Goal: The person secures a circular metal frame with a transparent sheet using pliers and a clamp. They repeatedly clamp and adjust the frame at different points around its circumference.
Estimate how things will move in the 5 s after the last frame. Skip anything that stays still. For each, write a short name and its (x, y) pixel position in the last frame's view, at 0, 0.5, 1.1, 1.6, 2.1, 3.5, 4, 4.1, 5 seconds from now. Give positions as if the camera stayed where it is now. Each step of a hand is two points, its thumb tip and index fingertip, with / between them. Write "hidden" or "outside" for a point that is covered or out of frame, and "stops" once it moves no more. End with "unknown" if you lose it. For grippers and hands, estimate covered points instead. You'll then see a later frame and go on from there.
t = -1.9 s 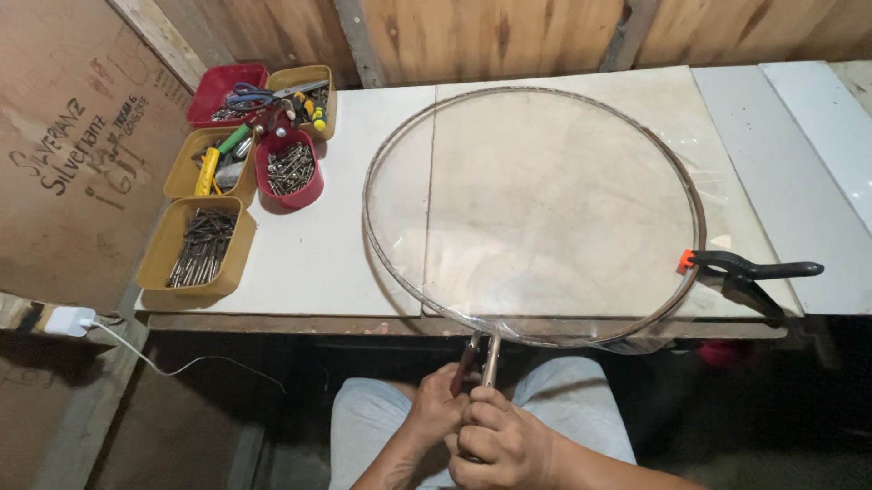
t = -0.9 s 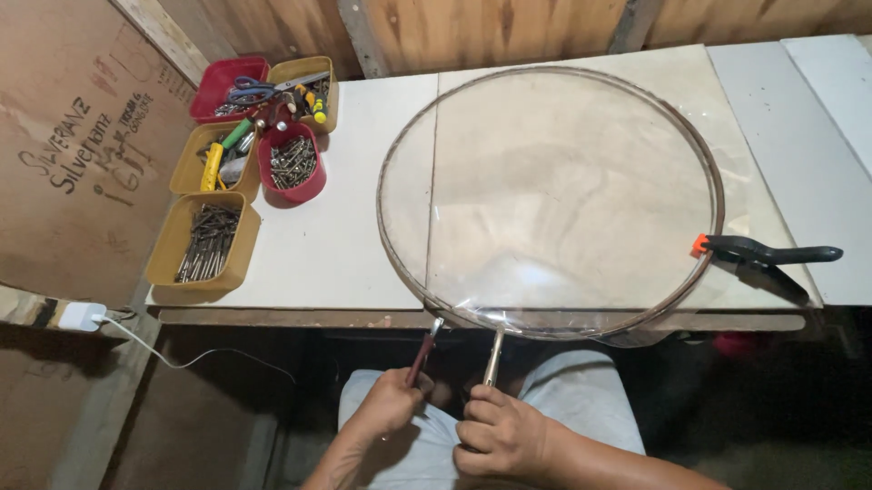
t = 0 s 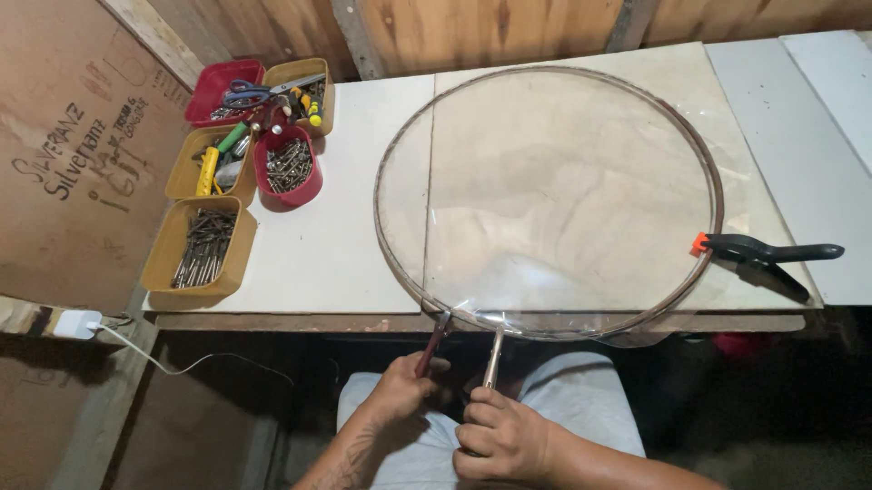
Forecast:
red-handled pliers: (429, 354) (429, 353) (429, 352) (435, 355) (435, 354) (449, 357) (457, 358) (460, 360) (454, 356)
left hand: (443, 395)/(449, 369) (426, 388)/(436, 387) (423, 392)/(434, 384) (426, 394)/(431, 403) (429, 399)/(426, 397) (441, 393)/(444, 396) (452, 397)/(462, 401) (454, 399)/(462, 402) (451, 394)/(456, 394)
right hand: (455, 461)/(469, 456) (458, 456)/(471, 454) (456, 460)/(469, 455) (455, 466)/(469, 456) (452, 454)/(468, 454) (454, 437)/(468, 449) stops

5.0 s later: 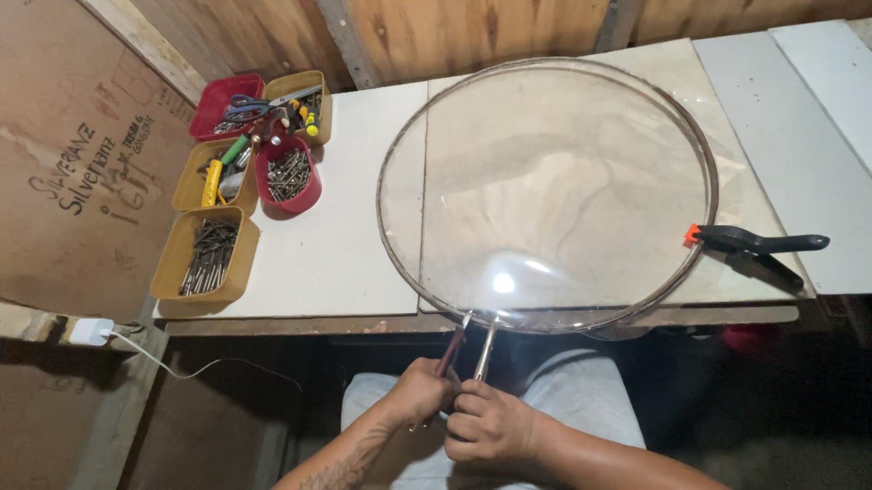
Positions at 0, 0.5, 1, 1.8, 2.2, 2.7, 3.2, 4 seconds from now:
red-handled pliers: (448, 355) (437, 353) (427, 349) (417, 348) (417, 352) (412, 350) (424, 350) (434, 356)
silver locking pliers: (481, 367) (483, 369) (484, 370) (502, 379) (503, 382) (494, 381) (490, 375) (488, 374)
left hand: (447, 393)/(451, 393) (439, 386)/(443, 388) (425, 380)/(424, 383) (409, 381)/(431, 373) (416, 379)/(414, 384) (408, 378)/(404, 382) (420, 387)/(431, 389) (428, 388)/(425, 388)
right hand: (448, 431)/(461, 442) (448, 432)/(462, 442) (449, 434)/(465, 443) (467, 460)/(481, 463) (464, 456)/(482, 464) (460, 457)/(473, 461) (455, 453)/(471, 455) (456, 439)/(467, 449)

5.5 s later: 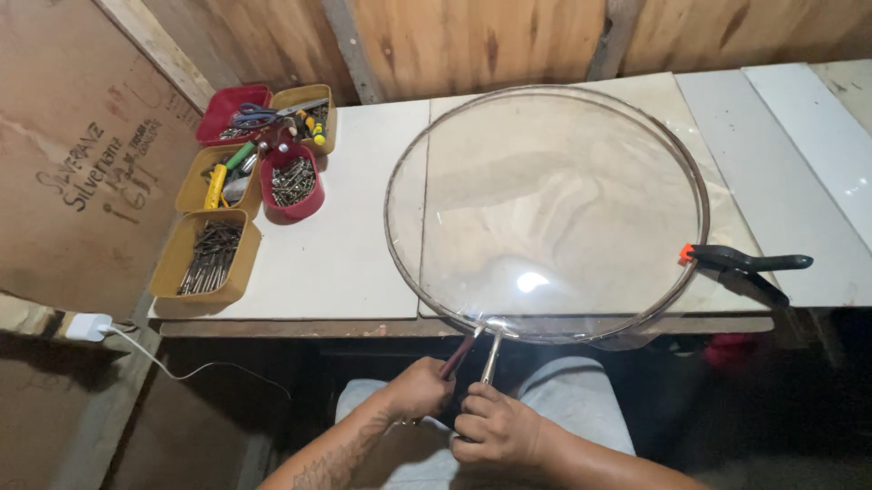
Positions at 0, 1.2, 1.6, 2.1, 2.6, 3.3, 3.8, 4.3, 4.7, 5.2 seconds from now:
circular metal frame with transparent sheet: (545, 212) (535, 211) (539, 216) (525, 203) (529, 202) (523, 193) (520, 186) stops
red-handled pliers: (455, 359) (303, 261) stops
silver locking pliers: (488, 373) (477, 357) (475, 355) (438, 335) (408, 332) (343, 255) (331, 244) stops
left hand: (449, 390)/(441, 390) (381, 302)/(375, 299) (482, 374)/(484, 377) (446, 335)/(449, 342) (415, 356)/(415, 327) (359, 278)/(351, 253) (350, 264)/(335, 249) (355, 262)/(344, 253) stops
right hand: (453, 436)/(465, 444) (445, 415)/(423, 422) (447, 433)/(417, 424) (556, 363)/(564, 324) (581, 306)/(590, 277) (627, 279)/(641, 255) (664, 256)/(686, 257) (657, 259)/(664, 250) (652, 262)/(655, 258) (652, 265)/(653, 258)

